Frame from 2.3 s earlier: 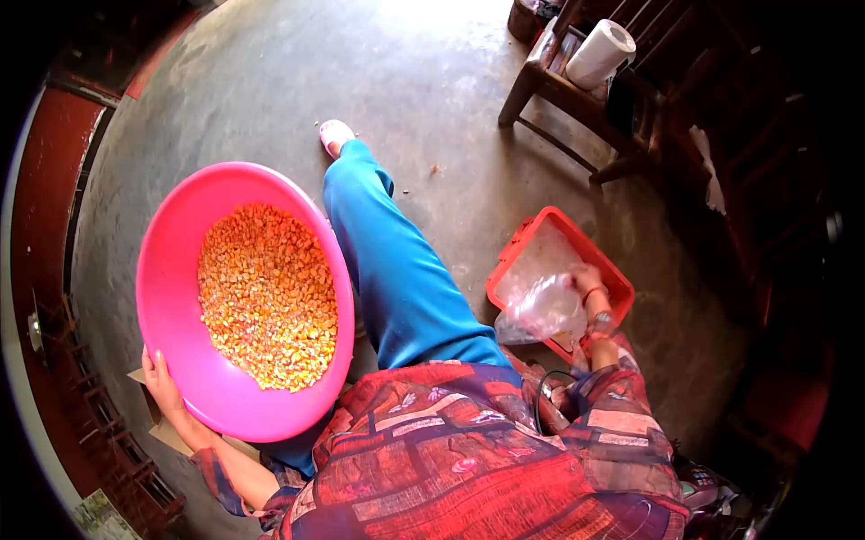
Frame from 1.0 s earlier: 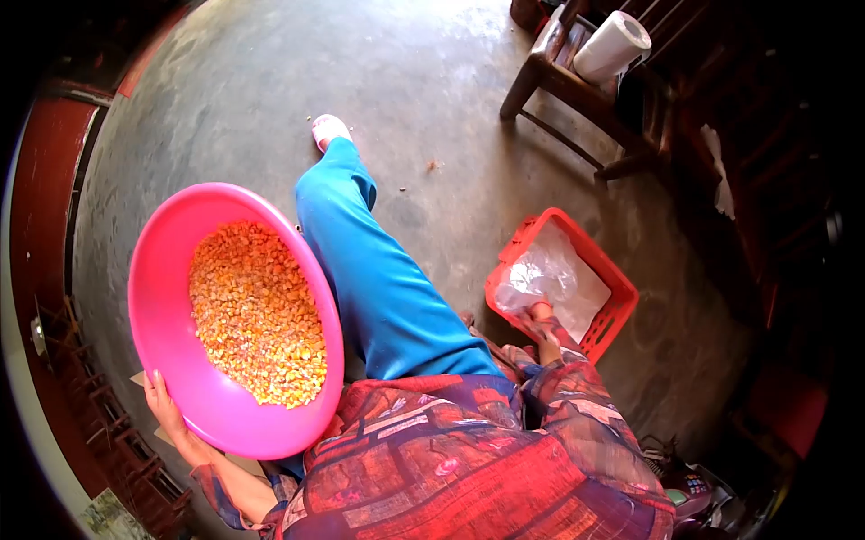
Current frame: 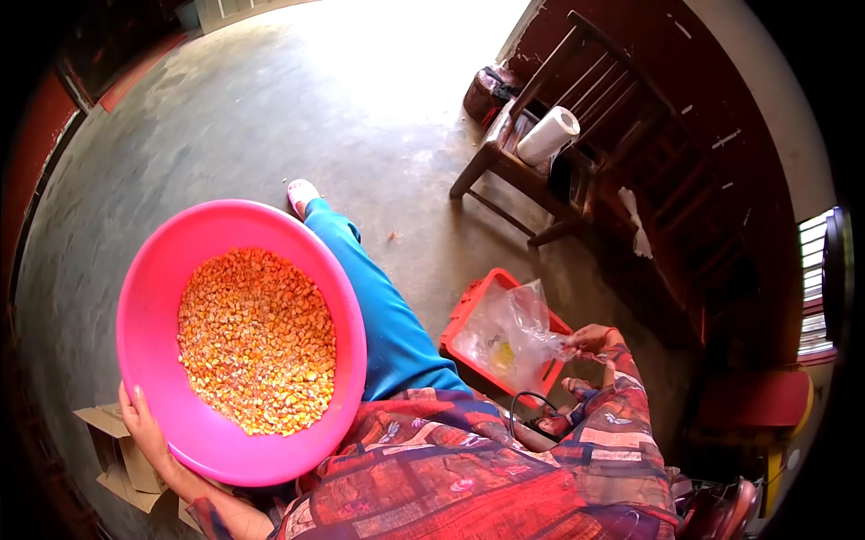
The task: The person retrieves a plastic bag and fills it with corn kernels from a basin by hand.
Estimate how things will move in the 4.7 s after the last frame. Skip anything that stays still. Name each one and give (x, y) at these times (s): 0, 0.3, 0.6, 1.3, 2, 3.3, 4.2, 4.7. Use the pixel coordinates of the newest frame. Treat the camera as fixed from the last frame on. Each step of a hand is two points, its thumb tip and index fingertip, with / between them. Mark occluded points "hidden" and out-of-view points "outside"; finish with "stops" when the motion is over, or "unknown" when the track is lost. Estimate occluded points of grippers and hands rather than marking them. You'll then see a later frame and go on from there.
clear plastic bag: (532, 328) (546, 335) (538, 341) (507, 259) (126, 310) (199, 471) (247, 412) (236, 403)
yellow corn kernels: (257, 340) (257, 342) (257, 342) (254, 345) (152, 431) stops
left hand: (132, 387)/(132, 372) (134, 388)/(133, 373) (133, 387)/(132, 372) (133, 385)/(122, 368) (188, 384)/(118, 359) (160, 450)/(170, 436) (216, 420)/(167, 390) (204, 392)/(207, 375)
right hand: (566, 340)/(562, 337) (576, 332)/(571, 330) (571, 317)/(568, 318) (516, 199)/(498, 199) (200, 418)/(147, 377) (215, 388)/(197, 361) (239, 360)/(213, 361) (251, 412)/(233, 413)

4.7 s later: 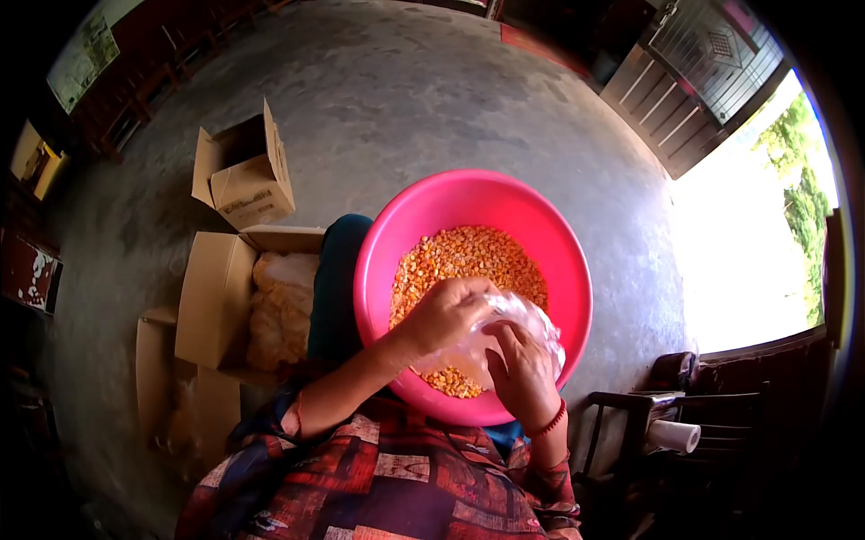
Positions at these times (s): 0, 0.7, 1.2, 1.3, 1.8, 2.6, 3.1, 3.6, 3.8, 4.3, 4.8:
clear plastic bag: (497, 337) (477, 328) (463, 340) (459, 324) (464, 294) (462, 341) (462, 317) (470, 307) (460, 314) (459, 302) (460, 299)
yellow corn kernels: (469, 270) (469, 270) (469, 270) (469, 270) (469, 270) (469, 270) (496, 251) (519, 241) (486, 265) (464, 291) (463, 335)
left hand: (489, 303)/(505, 303) (475, 314)/(480, 299) (460, 283)/(487, 285) (461, 280)/(480, 280) (463, 248)/(486, 227) (470, 296)/(484, 293) (461, 261)/(466, 262) (464, 250)/(459, 247) (460, 244)/(466, 235) (451, 239)/(461, 225) (446, 251)/(466, 249)
right hand: (495, 353)/(489, 337) (518, 339)/(521, 322) (503, 313)/(497, 301) (508, 305)/(505, 281) (496, 297)/(490, 271) (497, 239)/(493, 222) (484, 245)/(486, 241) (524, 218)/(513, 224) (483, 242)/(478, 258) (457, 267)/(443, 261) (490, 241)/(489, 226)

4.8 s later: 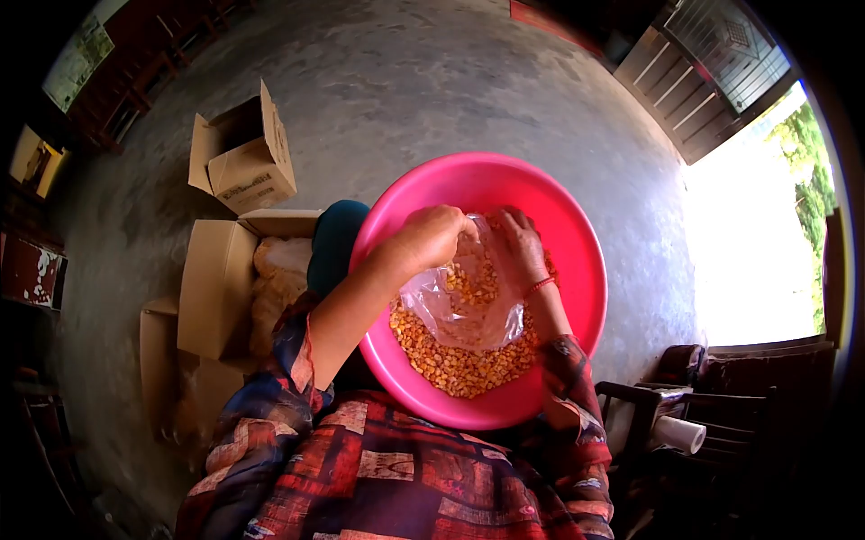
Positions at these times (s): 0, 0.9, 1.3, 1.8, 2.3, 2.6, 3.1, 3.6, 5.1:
clear plastic bag: (465, 292) (472, 282) (461, 286) (471, 269) (483, 246) (493, 241) (488, 249) (490, 254) (482, 257)
yellow corn kernels: (468, 331) (534, 231) (476, 266) (471, 331) (471, 331) (471, 331) (471, 331) (471, 331) (477, 246)
left hand: (450, 240)/(472, 238) (448, 227)/(480, 198) (461, 225)/(480, 194) (449, 226)/(479, 194) (443, 231)/(463, 218) (448, 223)/(471, 186) (445, 227)/(468, 191) (449, 228)/(470, 198) (451, 254)/(470, 221)
right hand: (499, 229)/(497, 212) (543, 207)/(532, 209) (472, 238)/(465, 252) (488, 244)/(483, 219) (513, 236)/(519, 201) (447, 289)/(452, 289) (448, 314)/(448, 318) (414, 346)/(406, 331) (499, 225)/(488, 230)

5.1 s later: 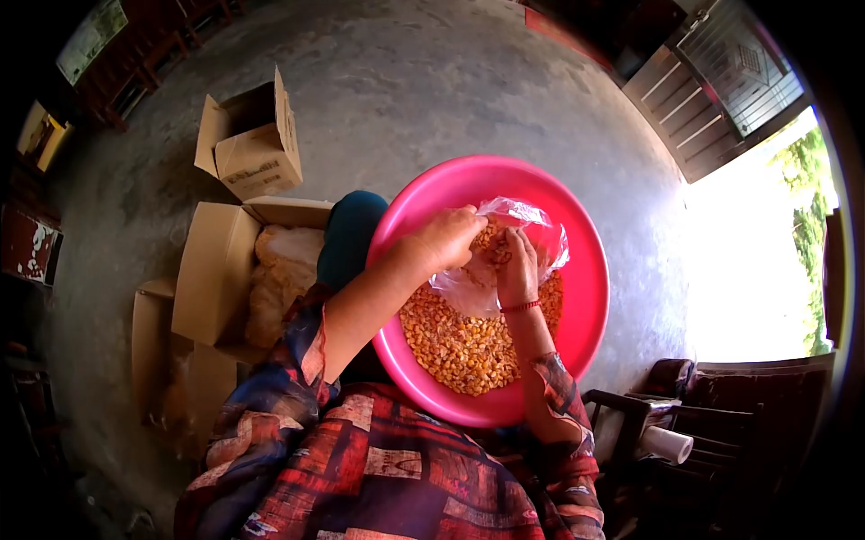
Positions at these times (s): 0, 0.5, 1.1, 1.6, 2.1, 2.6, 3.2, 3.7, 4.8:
yellow corn kernels: (495, 247) (486, 258) (476, 334) (476, 334) (467, 377) (516, 282) (482, 265) (481, 327) (444, 351)
left hand: (463, 254)/(483, 223) (466, 253)/(483, 226) (473, 254)/(485, 219) (472, 255)/(485, 220) (466, 257)/(489, 228) (446, 255)/(454, 253) (439, 253)/(448, 252) (446, 258)/(442, 254) (460, 270)/(464, 260)
right hand: (512, 229)/(501, 233) (503, 240)/(496, 233) (545, 318)/(547, 305) (449, 373)/(466, 371) (452, 358)/(448, 369) (514, 256)/(500, 269) (487, 254)/(475, 247) (423, 338)/(418, 324) (422, 358)/(429, 352)

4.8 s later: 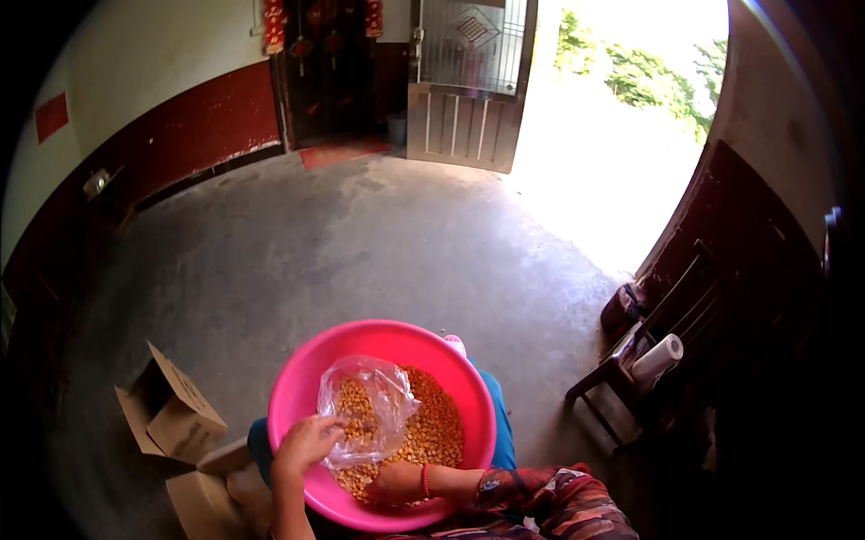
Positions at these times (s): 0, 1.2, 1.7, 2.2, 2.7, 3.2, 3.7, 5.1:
clear plastic bag: (366, 409) (360, 413) (361, 391) (360, 388) (363, 395) (355, 402) (362, 403) (361, 398)
yellow corn kernels: (384, 486) (367, 401) (393, 445) (393, 445) (393, 445) (393, 445) (438, 442) (338, 418)
left hand: (341, 433)/(342, 424) (344, 429)/(341, 418) (308, 426)/(326, 398) (315, 417)/(324, 395) (315, 420)/(329, 411) (321, 418)/(326, 403) (328, 419)/(329, 408) (320, 425)/(326, 399)
right hand: (376, 500)/(379, 493) (362, 390)/(355, 380) (375, 380)/(352, 346) (351, 418)/(340, 408) (349, 416)/(346, 416) (397, 372)/(391, 366) (442, 444)/(446, 443) (335, 405)/(327, 407)

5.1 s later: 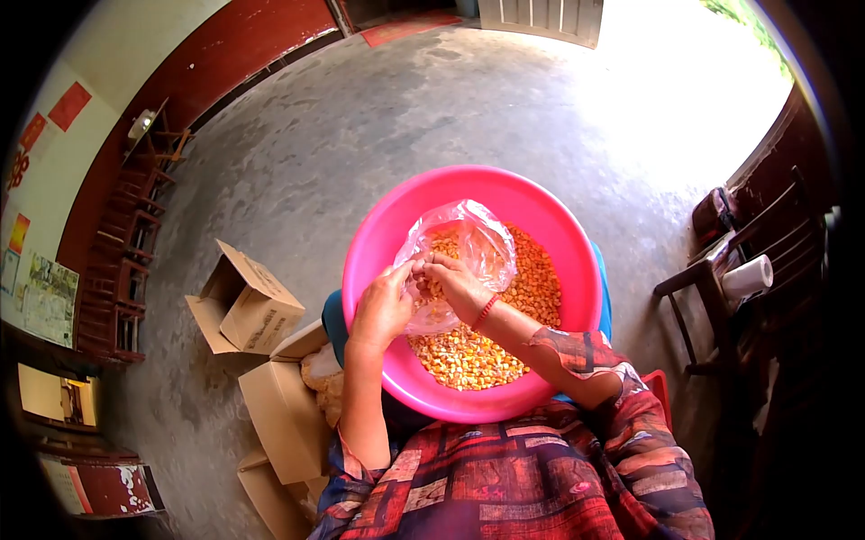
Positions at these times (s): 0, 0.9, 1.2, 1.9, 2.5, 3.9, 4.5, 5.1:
yellow corn kernels: (428, 281) (484, 341) (484, 341) (449, 368) (451, 356) (477, 377) (477, 359) (451, 268)
right hand: (423, 268)/(413, 271) (455, 293)/(448, 287) (461, 311)/(450, 299) (445, 382)/(448, 374) (432, 358)/(443, 371) (466, 390)/(474, 380) (459, 354)/(463, 368) (443, 252)/(434, 265)

